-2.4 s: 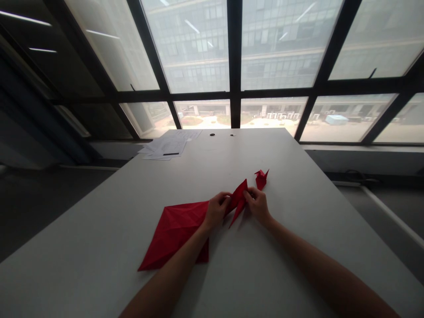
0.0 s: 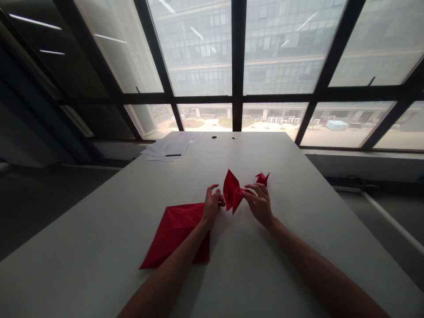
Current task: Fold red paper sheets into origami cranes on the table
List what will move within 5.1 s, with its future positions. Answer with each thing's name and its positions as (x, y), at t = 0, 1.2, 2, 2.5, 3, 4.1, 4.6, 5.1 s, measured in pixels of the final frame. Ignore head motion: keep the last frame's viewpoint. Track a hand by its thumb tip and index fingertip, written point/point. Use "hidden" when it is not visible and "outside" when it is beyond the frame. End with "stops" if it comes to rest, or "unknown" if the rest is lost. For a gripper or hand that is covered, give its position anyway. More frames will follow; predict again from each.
red origami paper: (232, 192) (234, 200) (235, 195) (235, 198) (235, 197) (231, 203) (234, 189) (230, 208)
left hand: (219, 190)/(219, 186) (233, 201)/(232, 199) (232, 201)/(234, 196) (226, 196)/(227, 197) (227, 197)/(227, 198) (226, 198)/(223, 199) (221, 193)/(221, 192) (223, 201)/(221, 188)
right hand: (245, 194)/(240, 194) (238, 199)/(238, 200) (238, 201)/(237, 204) (241, 198)/(240, 202) (240, 198)/(240, 204) (240, 200)/(234, 203) (248, 190)/(247, 191) (240, 203)/(237, 205)

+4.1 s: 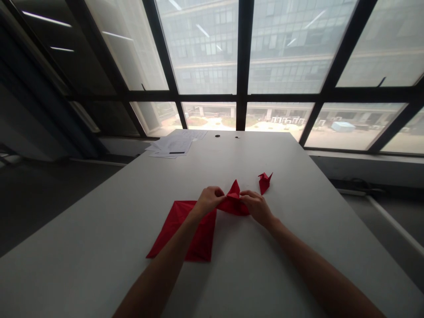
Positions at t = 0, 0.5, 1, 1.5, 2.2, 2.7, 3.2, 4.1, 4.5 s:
red origami paper: (234, 201) (237, 188) (232, 206) (234, 190) (235, 188) (236, 188) (236, 191) (242, 190) (246, 186)
creased red paper sheet: (187, 230) (187, 230) (187, 230) (187, 230) (192, 226) (196, 224) (193, 223) (187, 249) (187, 249)
left hand: (229, 196)/(226, 198) (223, 191)/(224, 190) (226, 199)/(224, 187) (221, 190)/(216, 179) (223, 185)/(219, 178) (227, 190)/(224, 184) (223, 187)/(218, 180) (228, 194)/(218, 181) (228, 194)/(220, 175)
right hand: (243, 199)/(236, 201) (251, 189)/(249, 190) (243, 202)/(240, 203) (247, 193)/(246, 194) (249, 188)/(249, 192) (249, 188)/(250, 192) unknown

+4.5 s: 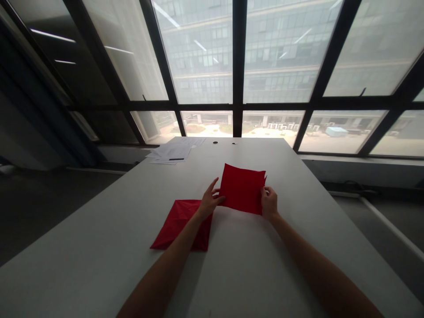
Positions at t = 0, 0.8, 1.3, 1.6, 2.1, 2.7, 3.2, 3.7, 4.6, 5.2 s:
red origami paper: (242, 189) (241, 212) (242, 228) (244, 224) (247, 226) (249, 228) (259, 229) (257, 227) (262, 229) (260, 230)
left hand: (226, 197)/(217, 179) (205, 188)/(207, 186) (215, 200)/(218, 199) (247, 221)/(248, 207) (249, 224)/(243, 207) (246, 207)/(249, 207) (237, 204)/(245, 204) (237, 206)/(245, 206) (253, 224)/(258, 214) (255, 235)/(255, 216)
right hand: (263, 186)/(260, 190) (252, 234)/(241, 234) (249, 229)/(243, 219) (248, 225)/(249, 209) (256, 195)/(244, 197) (254, 207)/(251, 202) (260, 216)/(256, 207) (274, 211)/(259, 212) (276, 216)/(264, 213) (270, 202)/(260, 204)

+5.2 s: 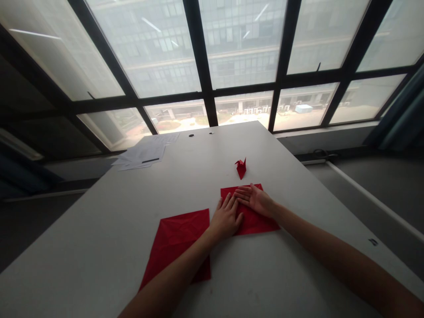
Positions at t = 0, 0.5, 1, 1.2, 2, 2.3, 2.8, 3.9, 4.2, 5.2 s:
red origami paper: (246, 208) (250, 209) (248, 217) (245, 218) (205, 236) (200, 229) (182, 243) (184, 242) (185, 241) (168, 240)
left hand: (243, 214)/(240, 198) (239, 208)/(240, 195) (233, 207)/(231, 189) (227, 200)/(227, 185) (166, 241)/(174, 226) (150, 226)/(156, 216) (124, 242)/(131, 232) (196, 244)/(188, 224) (197, 244)/(190, 224) (241, 163)/(238, 161)
right hand: (252, 182)/(243, 186) (257, 185)/(253, 183) (257, 202)/(255, 195) (257, 201)/(255, 199) (212, 216)/(209, 211) (207, 211)/(206, 205) (184, 220)/(180, 214) (202, 252)/(192, 238) (201, 227)/(199, 208) (242, 163)/(244, 161)

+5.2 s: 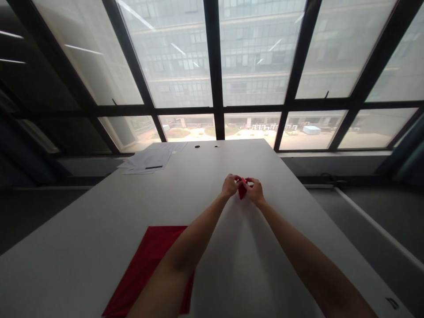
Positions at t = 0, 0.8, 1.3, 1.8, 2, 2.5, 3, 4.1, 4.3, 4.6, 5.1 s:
red origami paper: (242, 188) (235, 181) (232, 182) (235, 185) (236, 187) (242, 182) (248, 181) (236, 186) (238, 187) (237, 186) (236, 190)
left hand: (243, 181)/(240, 178) (227, 179)/(226, 180) (226, 181)/(227, 179) (229, 182)/(229, 182) (232, 183)/(231, 184) (232, 184)/(233, 187) (234, 185)/(235, 183) (231, 184)/(231, 180) (235, 186)/(236, 183) (232, 184)/(235, 182) (230, 185)/(233, 185)
right hand: (244, 181)/(246, 180) (245, 177)/(247, 176) (241, 182)/(241, 179) (239, 185)/(237, 178) (239, 182)/(238, 182) (245, 178)/(245, 179) (251, 176)/(251, 179) (241, 180)/(240, 183) stops

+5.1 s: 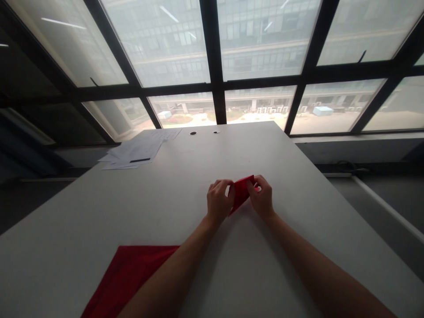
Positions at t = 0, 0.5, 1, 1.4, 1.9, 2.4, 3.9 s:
red origami paper: (241, 192) (232, 188) (232, 186) (230, 179) (232, 183) (242, 186) (252, 214)
left hand: (233, 186)/(236, 185) (228, 179)/(224, 178) (231, 182)/(226, 179) (216, 178)/(213, 174) (220, 179)/(217, 175) (221, 179)/(217, 174) (257, 220)/(249, 198)
right hand: (249, 180)/(249, 186) (249, 180)/(247, 180) (247, 180)/(248, 182) (251, 180)/(250, 176) (248, 182)/(250, 177) (267, 174)/(264, 176) (273, 183)/(263, 185)

